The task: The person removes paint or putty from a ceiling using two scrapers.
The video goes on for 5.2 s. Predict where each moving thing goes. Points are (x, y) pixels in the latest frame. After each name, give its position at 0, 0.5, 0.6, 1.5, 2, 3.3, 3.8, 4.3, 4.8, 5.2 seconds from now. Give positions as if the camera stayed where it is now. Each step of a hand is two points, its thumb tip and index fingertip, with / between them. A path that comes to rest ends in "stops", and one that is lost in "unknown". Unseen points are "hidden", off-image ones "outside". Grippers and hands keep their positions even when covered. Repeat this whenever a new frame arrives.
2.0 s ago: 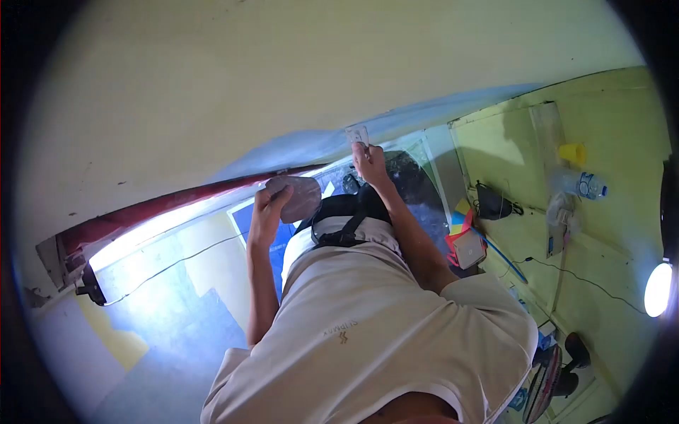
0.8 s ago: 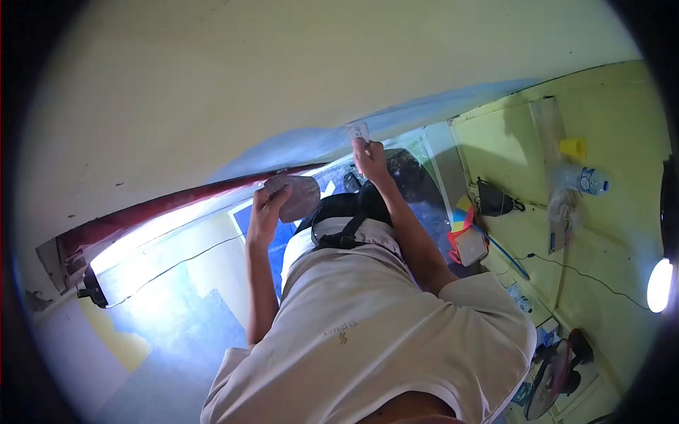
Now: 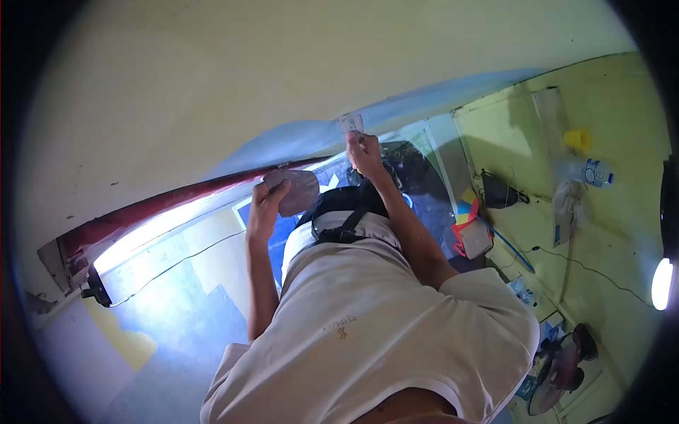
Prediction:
narrow metal putty knife: (353, 127) (351, 128) (351, 130) (342, 129) (343, 130) (341, 127) (343, 130) (344, 130) (339, 131) (334, 128)
right hand: (349, 135)/(353, 155) (348, 135)/(350, 159) (346, 137)/(349, 158) (337, 138)/(340, 154) (343, 137)/(341, 156) (340, 138)/(342, 158) (339, 138)/(344, 157) (339, 138)/(342, 159) (334, 137)/(336, 154) (330, 134)/(334, 153)

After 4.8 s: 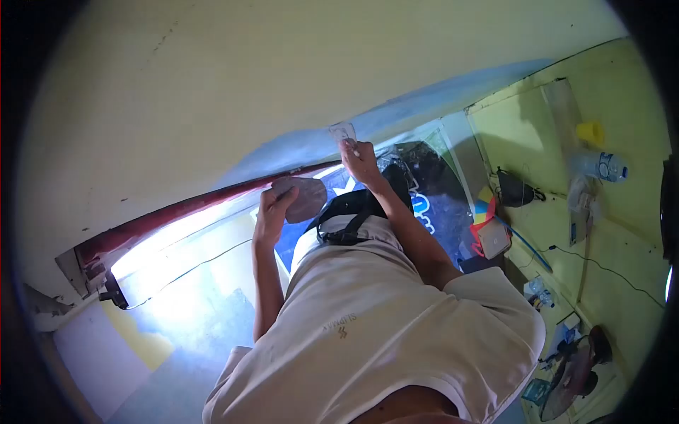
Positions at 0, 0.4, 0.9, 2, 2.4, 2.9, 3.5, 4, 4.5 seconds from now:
narrow metal putty knife: (345, 136) (339, 133) (341, 133) (341, 136) (335, 135) (332, 136) (333, 137) (326, 134) (323, 135)
right hand: (340, 143)/(344, 159) (336, 140)/(341, 158) (338, 144)/(339, 156) (337, 145)/(342, 161) (331, 143)/(336, 160) (328, 145)/(335, 165) (328, 146)/(333, 167) (322, 143)/(329, 164) (318, 146)/(328, 169)

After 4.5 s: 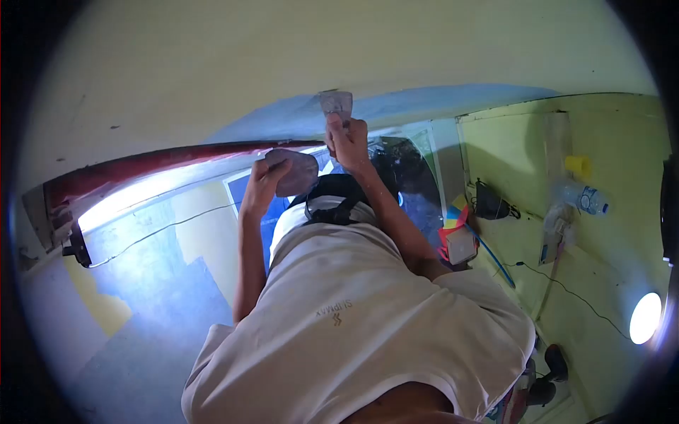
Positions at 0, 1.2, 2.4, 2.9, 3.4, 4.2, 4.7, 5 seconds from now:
narrow metal putty knife: (337, 107) (331, 109) (331, 110) (331, 112) (323, 109) (334, 107) (325, 110) (314, 109)
wide gray scraper blade: (292, 172) (290, 172) (289, 180) (288, 180) (284, 179) (279, 179) (279, 177) (284, 178)
left hand: (289, 164)/(293, 161) (287, 165)/(291, 160) (288, 172)/(292, 167) (281, 168)/(284, 162) (280, 169)/(283, 165) stops
right hand: (332, 116)/(334, 142) (324, 117)/(329, 148) (323, 120)/(324, 145) (321, 120)/(323, 144) (315, 121)/(317, 145) (327, 116)/(328, 148) (318, 119)/(324, 144) (308, 119)/(318, 147)

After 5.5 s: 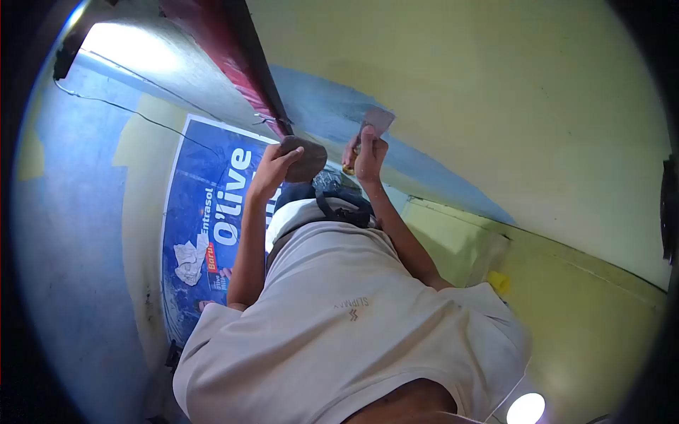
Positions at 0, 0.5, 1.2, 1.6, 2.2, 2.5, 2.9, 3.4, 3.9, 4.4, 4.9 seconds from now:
narrow metal putty knife: (376, 124) (376, 122) (383, 134) (384, 137) (391, 135) (401, 157) (391, 165) (386, 170) (378, 151) stops
wide gray scraper blade: (302, 159) (307, 159) (316, 149) (321, 148) (328, 144) (297, 104) (354, 122) (359, 131) (318, 160) (325, 165) (317, 154)
left hand: (302, 149)/(306, 148) (305, 149)/(306, 149) (314, 134)/(319, 136) (321, 129)/(325, 133) (319, 125)/(329, 128) (285, 93)/(297, 89) (342, 101)/(354, 103) (349, 116)/(358, 118) (317, 153)/(312, 159) (325, 156)/(331, 153) (324, 147)/(323, 142)
right hand: (372, 127)/(354, 151) (373, 125)/(356, 151) (376, 135)/(365, 158) (377, 137)/(365, 161) (383, 136)/(369, 159) (393, 157)/(380, 178) (380, 173)/(374, 187) (382, 175)/(375, 182) (371, 156)/(367, 167) (369, 153)/(366, 166) (373, 152)/(364, 171)

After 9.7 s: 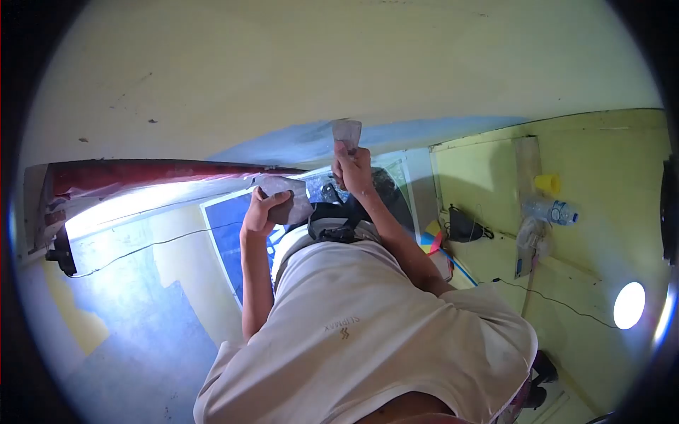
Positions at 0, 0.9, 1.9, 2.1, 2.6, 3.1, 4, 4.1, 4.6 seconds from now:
narrow metal putty knife: (347, 136) (354, 133) (345, 131) (345, 132) (345, 132) (342, 136) (352, 134) (349, 130) (371, 153)
wide gray scraper blade: (284, 199) (283, 202) (280, 204) (280, 204) (281, 203) (284, 201) (311, 192) (313, 191) (312, 157)
left hand: (287, 192)/(285, 186) (283, 193)/(279, 188) (280, 198)/(278, 191) (279, 198)/(276, 192) (283, 199)/(280, 190) (287, 195)/(284, 186) (306, 180)/(310, 177) (310, 178)/(315, 177) (297, 143)/(309, 137)
right hand: (338, 144)/(341, 171) (345, 141)/(348, 170) (335, 138)/(338, 168) (334, 140)/(337, 170) (334, 139)/(337, 168) (333, 144)/(336, 170) (344, 143)/(348, 170) (342, 143)/(347, 171) (366, 160)/(369, 178)

